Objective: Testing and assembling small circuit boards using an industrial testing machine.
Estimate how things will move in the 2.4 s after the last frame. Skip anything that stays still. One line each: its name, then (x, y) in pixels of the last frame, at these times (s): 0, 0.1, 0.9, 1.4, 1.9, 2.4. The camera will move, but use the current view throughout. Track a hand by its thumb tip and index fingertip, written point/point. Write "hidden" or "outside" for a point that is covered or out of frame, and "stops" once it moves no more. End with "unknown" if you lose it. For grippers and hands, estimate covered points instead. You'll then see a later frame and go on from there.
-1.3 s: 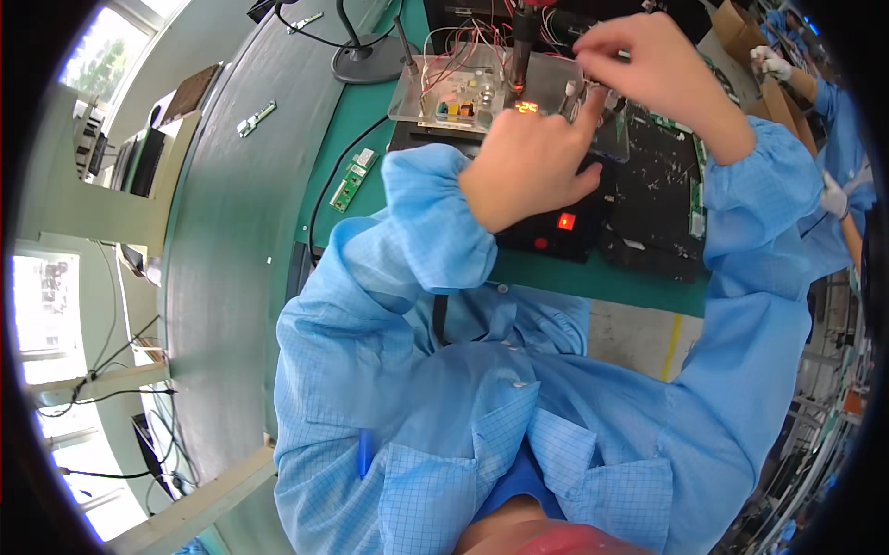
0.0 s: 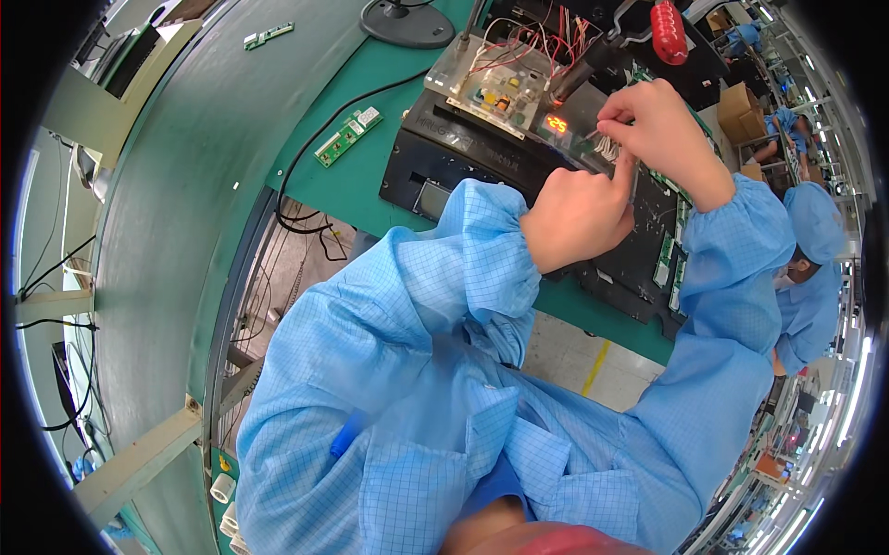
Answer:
red-handled clamp lever: (668, 32) (668, 32) (668, 32) (668, 32) (686, 11) hidden
clear acrylic press plate with wires: (535, 108) (535, 108) (535, 108) (535, 108) (535, 108) (550, 81)
left hand: (616, 211)/(613, 145) (615, 211)/(613, 144) (616, 209)/(616, 143) (618, 207)/(617, 147) (604, 274)/(594, 263) (578, 160)/(565, 125)
right hand: (606, 125)/(607, 115) (606, 124)/(607, 115) (606, 126)/(607, 117) (603, 127)/(604, 118) outside (760, 32)/(747, 40)

